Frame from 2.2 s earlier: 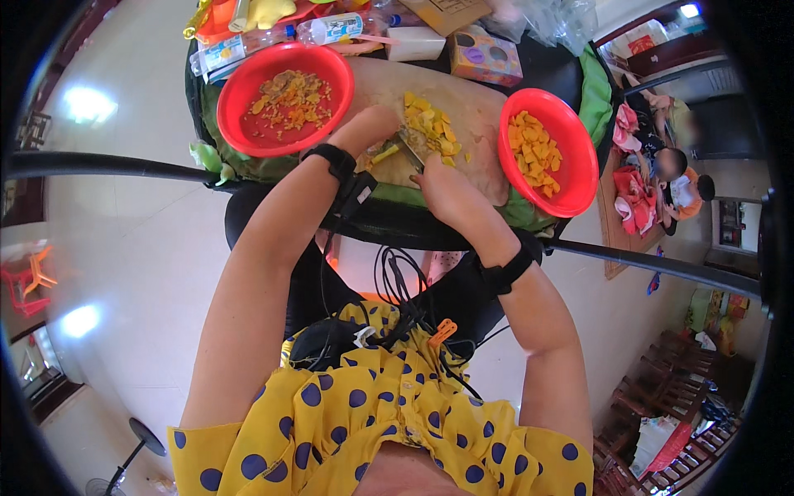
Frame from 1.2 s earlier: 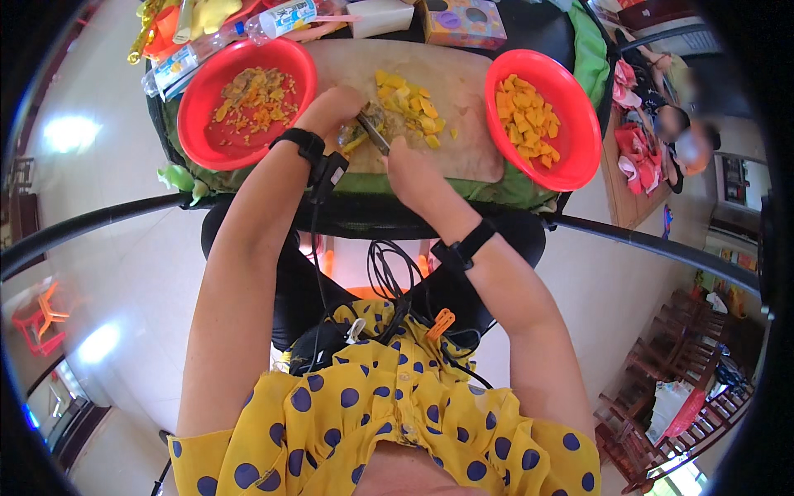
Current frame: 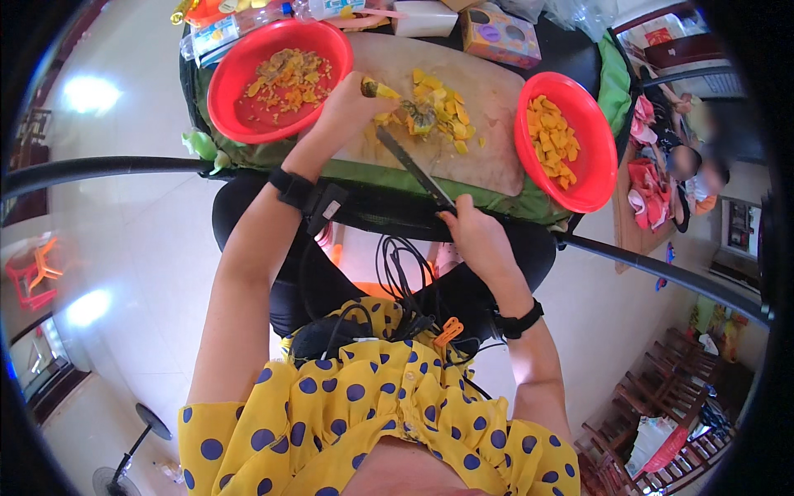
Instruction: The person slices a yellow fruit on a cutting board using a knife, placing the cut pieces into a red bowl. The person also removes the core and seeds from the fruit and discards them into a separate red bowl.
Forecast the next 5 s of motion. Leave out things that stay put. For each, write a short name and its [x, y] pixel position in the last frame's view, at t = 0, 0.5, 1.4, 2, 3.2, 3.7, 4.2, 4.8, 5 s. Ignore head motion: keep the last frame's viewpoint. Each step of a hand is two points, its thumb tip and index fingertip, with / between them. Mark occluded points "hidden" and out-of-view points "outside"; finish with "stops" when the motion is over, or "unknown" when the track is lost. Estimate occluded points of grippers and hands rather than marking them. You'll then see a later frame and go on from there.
cleaver with black handle: [416, 170] [413, 168] [469, 111] [459, 103] stops
yellow fruit chunk: [381, 92] [379, 100] [383, 112] [387, 122] [414, 110] [412, 117] [424, 112] [433, 101] [435, 101]
left hand: [394, 103]/[373, 89] [379, 88]/[387, 92] [380, 77]/[402, 98] [385, 89]/[410, 105] [396, 101]/[415, 107] [397, 118]/[413, 115] [394, 106]/[400, 111] [317, 80]/[298, 72] [324, 75]/[308, 71]
right hand: [444, 217]/[464, 215] [446, 209]/[465, 207] [471, 158]/[486, 149] [400, 144]/[404, 102] [416, 125]/[415, 96] [415, 131]/[415, 102] [427, 129]/[429, 96] [438, 115]/[442, 85] [440, 117]/[443, 86]

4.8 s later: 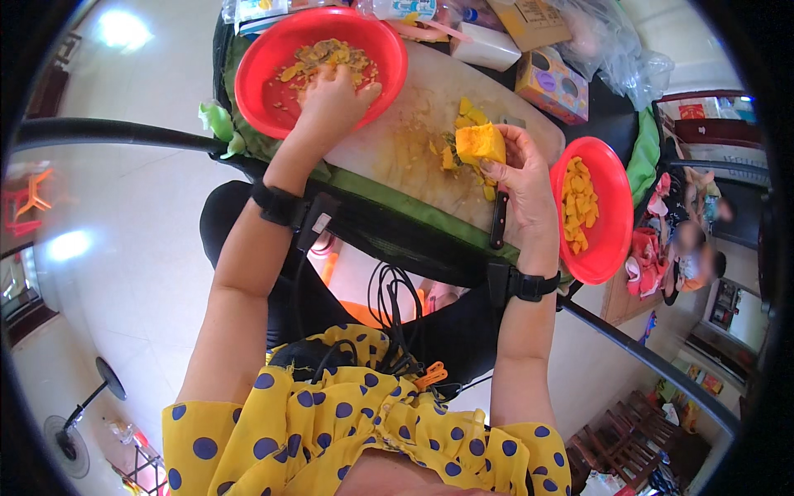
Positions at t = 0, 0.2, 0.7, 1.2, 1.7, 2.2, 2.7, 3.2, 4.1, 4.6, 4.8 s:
yellow fruit chunk: [480, 144] [482, 145] [486, 141] [491, 140] [493, 140] [495, 139] [497, 139] [493, 139] [482, 140] [478, 141] [473, 142]
left hand: [362, 84]/[344, 69] [373, 81]/[355, 71] [336, 80]/[324, 65] [420, 136]/[424, 126] [412, 195]/[411, 188] [401, 203]/[405, 198] [415, 168]/[417, 162] [414, 150]/[411, 144] [401, 163]/[400, 150] [397, 137]/[395, 127] [414, 129]/[416, 114]
right hand: [483, 162]/[493, 130] [484, 165]/[493, 130] [488, 159]/[498, 130] [494, 156]/[505, 128] [495, 156]/[505, 128] [496, 155]/[508, 126] [497, 157]/[508, 126] [495, 156]/[503, 127] [481, 157]/[493, 128] [474, 157]/[487, 129] [468, 156]/[481, 130]

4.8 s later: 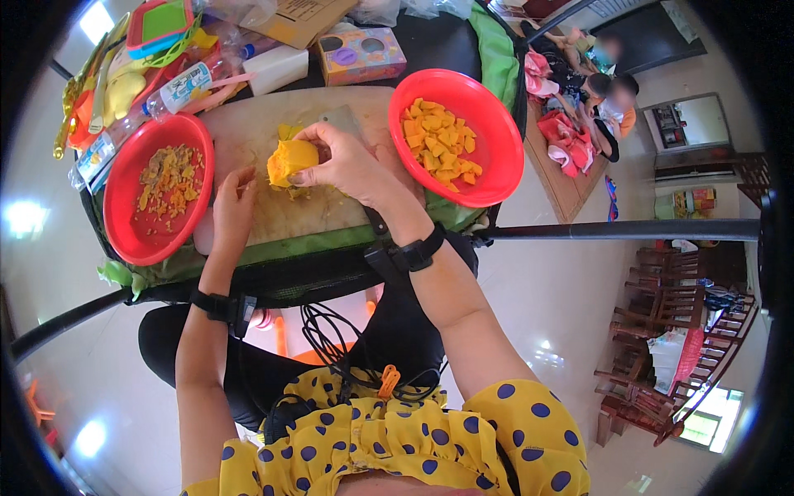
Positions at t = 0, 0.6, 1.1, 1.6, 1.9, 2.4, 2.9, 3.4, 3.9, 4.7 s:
yellow fruit chunk: [293, 162] [273, 177] [256, 166] [269, 173] [278, 178] [273, 183] [253, 181] stops
yellow fruit chunk with green rind: hidden hidden [303, 172] [277, 145] stops
left hand: [255, 181]/[252, 167] [261, 177]/[269, 163] [232, 166]/[255, 158] [274, 184]/[262, 158] [271, 182]/[265, 168] [254, 167]/[271, 162] [224, 164]/[258, 166] [220, 159]/[247, 163] stops
right hand: [293, 178]/[296, 146] [278, 174]/[281, 173] [327, 189]/[315, 188] [295, 177]/[287, 156] [292, 192]/[284, 156] [292, 186]/[282, 163] [307, 216]/[298, 213] [315, 178]/[302, 166] [305, 192]/[284, 179] [334, 181]/[321, 176]

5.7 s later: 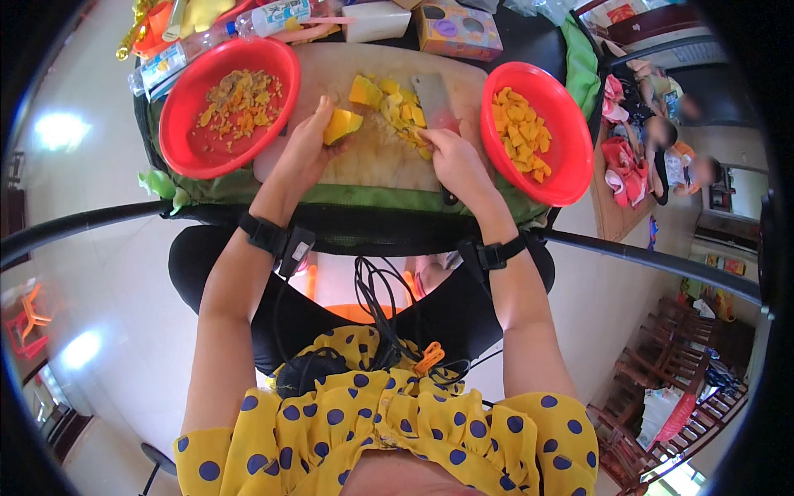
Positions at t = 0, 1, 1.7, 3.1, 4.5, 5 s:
cleaver with black handle: [437, 109] [457, 109] [399, 112] [381, 118] [380, 135] [379, 136]
yellow fruit chunk: [342, 125] [338, 144] [353, 145] [337, 148] [348, 156] [347, 157]
left hand: [327, 98]/[347, 112] [347, 148]/[332, 135] [361, 151]/[337, 135] [333, 147]/[320, 139] [350, 155]/[335, 141] [349, 155]/[332, 139]
right hand: [439, 149]/[429, 134] [467, 154]/[477, 137] [427, 163]/[434, 147] [407, 170]/[418, 167] [409, 204]/[412, 194] [407, 213]/[411, 194]

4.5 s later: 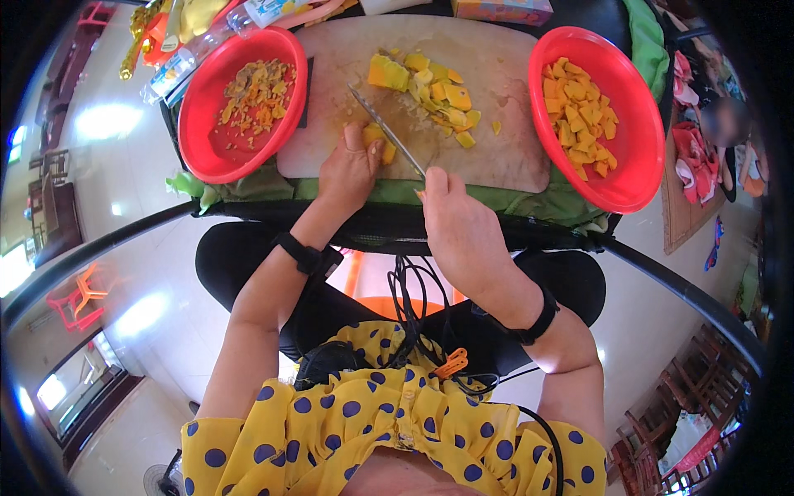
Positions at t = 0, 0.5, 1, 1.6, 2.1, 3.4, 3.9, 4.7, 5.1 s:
cleaver with black handle: [387, 133] [384, 135] [379, 139] [378, 132] [388, 118] [397, 98] [389, 113] [388, 116] [383, 121]
yellow fruit chunk: [378, 143] [377, 143] [370, 143] [374, 143] [382, 138] [377, 142] [363, 149] [364, 138] [365, 134]
left hand: [379, 142]/[363, 126] [379, 141]/[360, 124] [375, 144]/[356, 124] [380, 144]/[358, 125] [385, 136]/[365, 127] [380, 139]/[352, 124] [358, 139]/[362, 134] [378, 147]/[350, 128] [377, 145]/[352, 132]
right hand: [437, 204]/[440, 193] [435, 214]/[439, 194] [425, 219]/[429, 204] [417, 195]/[429, 193] [421, 166]/[440, 167] [426, 148]/[444, 149] [424, 170]/[441, 170] [422, 176]/[438, 177] [420, 180]/[435, 180]

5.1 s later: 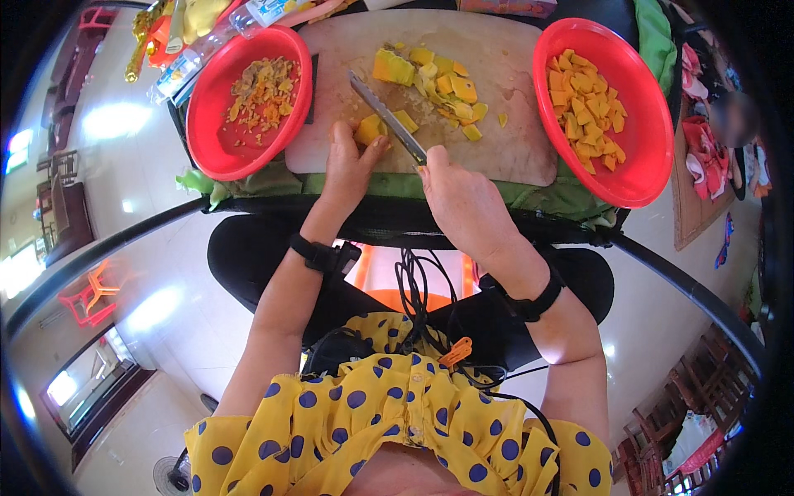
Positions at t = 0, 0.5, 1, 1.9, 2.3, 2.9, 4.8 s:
cleaver with black handle: [387, 117] [393, 112] [396, 106] [374, 102] [394, 97] [393, 118] [396, 92]
left hand: [384, 140]/[358, 127] [388, 138]/[365, 125] [388, 141]/[367, 125] [389, 140]/[367, 125] [376, 132]/[357, 113] [369, 131]/[359, 133] [391, 133]/[365, 120]
right hand: [426, 174]/[441, 174] [426, 155]/[442, 158] [435, 157]/[452, 159] [410, 151]/[419, 149] [422, 147]/[439, 150] [422, 163]/[438, 165] [423, 141]/[441, 142]

